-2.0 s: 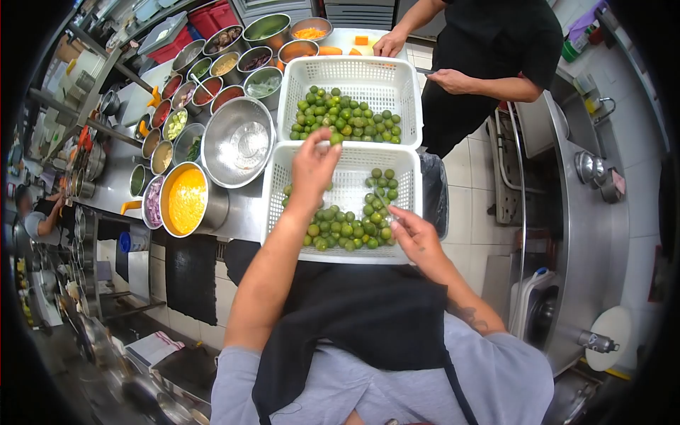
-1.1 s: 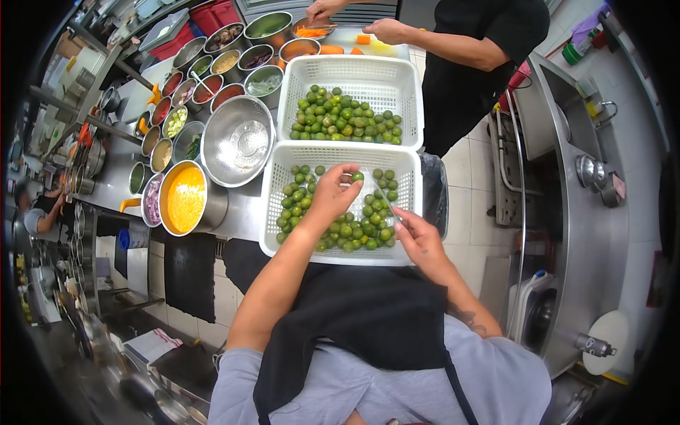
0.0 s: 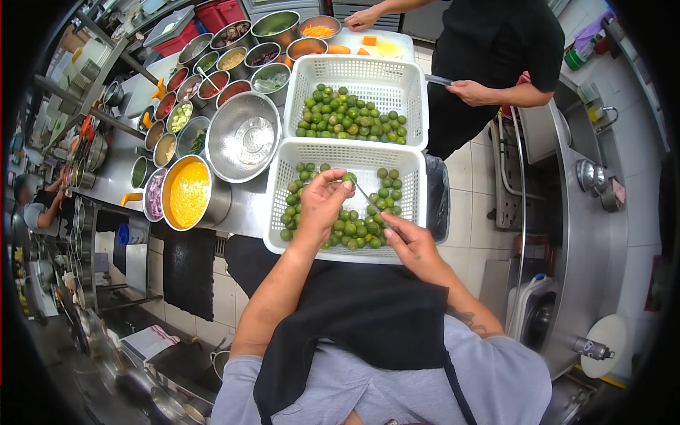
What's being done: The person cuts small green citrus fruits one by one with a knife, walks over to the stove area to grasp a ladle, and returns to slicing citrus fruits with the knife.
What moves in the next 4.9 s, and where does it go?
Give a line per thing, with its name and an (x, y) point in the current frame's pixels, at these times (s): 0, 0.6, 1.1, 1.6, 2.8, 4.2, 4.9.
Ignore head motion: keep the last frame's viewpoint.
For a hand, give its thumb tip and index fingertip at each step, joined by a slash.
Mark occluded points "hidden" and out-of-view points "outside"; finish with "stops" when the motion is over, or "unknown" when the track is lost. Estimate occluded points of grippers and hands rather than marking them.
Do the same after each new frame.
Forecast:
small knife: (374, 205) (372, 207) (367, 208) (365, 205) (410, 200) (373, 206) (371, 207)
left hand: (349, 183)/(346, 172) (348, 183)/(343, 173) (347, 189)/(341, 178) (348, 191)/(344, 182) (372, 201)/(375, 189) (351, 186)/(347, 176) (356, 196)/(351, 185)
right hand: (387, 235)/(383, 218) (386, 236)/(381, 219) (378, 232)/(373, 217) (376, 230)/(373, 214) (414, 225)/(413, 207) (388, 236)/(384, 218) (384, 231)/(379, 216)

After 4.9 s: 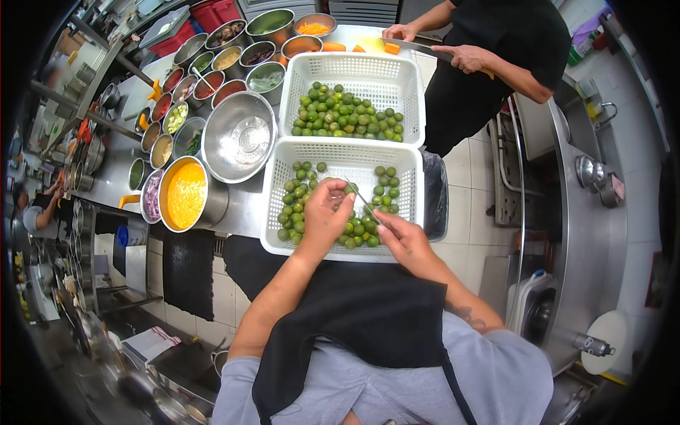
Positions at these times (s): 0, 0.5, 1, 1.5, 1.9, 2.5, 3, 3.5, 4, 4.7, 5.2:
small knife: (368, 206) (367, 203) (394, 208) (398, 198) (394, 200) (370, 204) (371, 204) (371, 205) (367, 206) (368, 206) (404, 198)
small green citrus fruit: (351, 189) (353, 191) (344, 128) hidden hidden hidden hidden hidden hidden hidden hidden
small green citrus fruit: hidden hidden hidden hidden (355, 177) (342, 175) (344, 176) (344, 177) (347, 186) (347, 189) hidden
left hand: (352, 195)/(347, 184) (351, 195)/(348, 186) (348, 142)/(340, 129) (368, 214)/(368, 202) (355, 185)/(358, 170) (341, 182)/(340, 167) (345, 182)/(341, 170) (346, 183)/(341, 172) (349, 192)/(344, 181) (347, 194)/(345, 185) (347, 200)/(347, 191)
right hand: (381, 230)/(376, 215) (381, 229)/(377, 213) (401, 228)/(398, 211) (406, 224)/(403, 206) (403, 224)/(400, 206) (386, 233)/(381, 216) (385, 233)/(381, 215) (386, 233)/(381, 216) (380, 232)/(375, 217) (379, 231)/(376, 215) (410, 222)/(409, 206)

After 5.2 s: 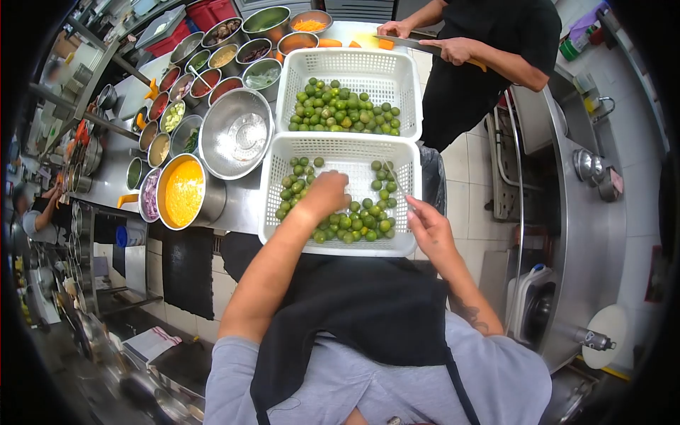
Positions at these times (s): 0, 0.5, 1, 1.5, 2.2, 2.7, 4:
small knife: (402, 191) (379, 195) (375, 195) (366, 199) (364, 200) (361, 203) (367, 201)
left hand: (344, 195)/(345, 185) (348, 183)/(350, 167) (341, 181)/(338, 164) (339, 183)/(335, 160) (333, 182)/(329, 166) (335, 182)/(329, 170) (347, 186)/(344, 178)
right hand: (408, 215)/(406, 199) (392, 222)/(389, 205) (388, 222)/(384, 206) (383, 228)/(378, 211) stops

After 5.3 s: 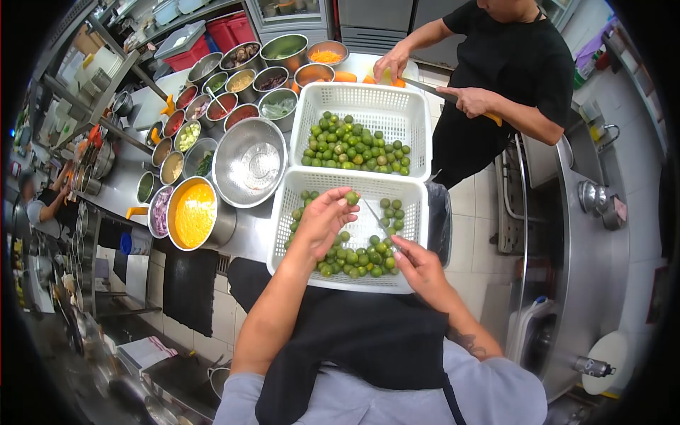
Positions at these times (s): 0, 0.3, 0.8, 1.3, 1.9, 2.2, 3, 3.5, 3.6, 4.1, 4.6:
small knife: (384, 228) (376, 232) (375, 235) (372, 240) (368, 236) (367, 236) (402, 230) (378, 237) stops
small green citrus fruit: (352, 198) (348, 200) (348, 204) (348, 213) (353, 221) (351, 221) hidden hidden hidden hidden hidden
left hand: (344, 202)/(349, 190) (345, 205)/(344, 193) (348, 210)/(343, 200) (349, 219)/(343, 208) (351, 225)/(347, 217) (349, 224)/(347, 216) (346, 236)/(344, 226) (355, 223)/(357, 207) (358, 224)/(358, 207) (359, 222)/(354, 208) (357, 225)/(351, 213)
right hand: (397, 257)/(394, 239) (390, 258)/(386, 240) (388, 261)/(383, 242) (384, 264)/(377, 248) (379, 262)/(376, 244) (380, 261)/(375, 245) (408, 255)/(406, 238) (392, 265)/(389, 248) (392, 265)/(389, 248) (393, 266)/(391, 248) (387, 264)/(386, 245)

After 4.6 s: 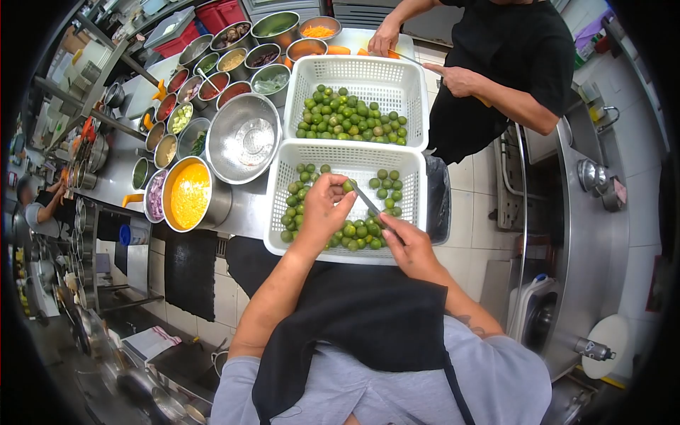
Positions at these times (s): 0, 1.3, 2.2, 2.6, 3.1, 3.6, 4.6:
small knife: (375, 210) (368, 212) (365, 207) (364, 210) (375, 209) (411, 201) (379, 204)
small green citrus fruit: (348, 186) (343, 184) (351, 194) (352, 197) (340, 175) hidden hidden
left hand: (354, 194)/(348, 182) (342, 188)/(339, 178) (351, 200)/(346, 190) (349, 200)/(346, 193) (341, 177)/(337, 170) (377, 186)/(380, 176) (352, 180)/(350, 167)
right hand: (386, 234)/(384, 213) (382, 239)/(377, 220) (377, 233)/(373, 217) (377, 234)/(374, 217) (389, 237)/(386, 221) (415, 225)/(414, 209) (391, 231)/(388, 213)

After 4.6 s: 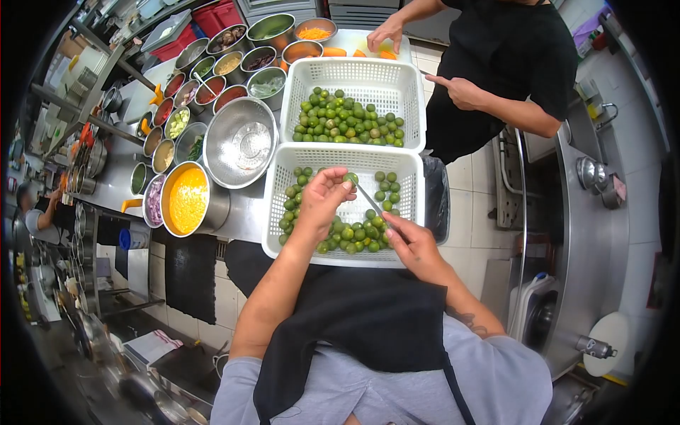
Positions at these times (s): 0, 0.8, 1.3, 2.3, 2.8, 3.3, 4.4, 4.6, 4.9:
small knife: (376, 207) (373, 213) (369, 209) (394, 203) (410, 199) (406, 198) (381, 207) (381, 209) (377, 210)
small green citrus fruit: (351, 180) (348, 184) (352, 190) (343, 123) hidden hidden hidden hidden hidden
left hand: (349, 184)/(346, 171) (349, 189)/(344, 179) (354, 195)/(349, 186) (346, 133)/(340, 123) (380, 201)/(382, 189) (378, 194)/(378, 181) (358, 180)/(355, 172) (357, 184)/(353, 177) (356, 191)/(352, 182)
right hand: (389, 235)/(385, 217) (385, 239)/(381, 221) (380, 233)/(376, 218) (403, 231)/(401, 215) (414, 223)/(414, 207) (412, 223)/(411, 207) (394, 233)/(390, 217) (392, 235)/(388, 219) (387, 235)/(383, 221)

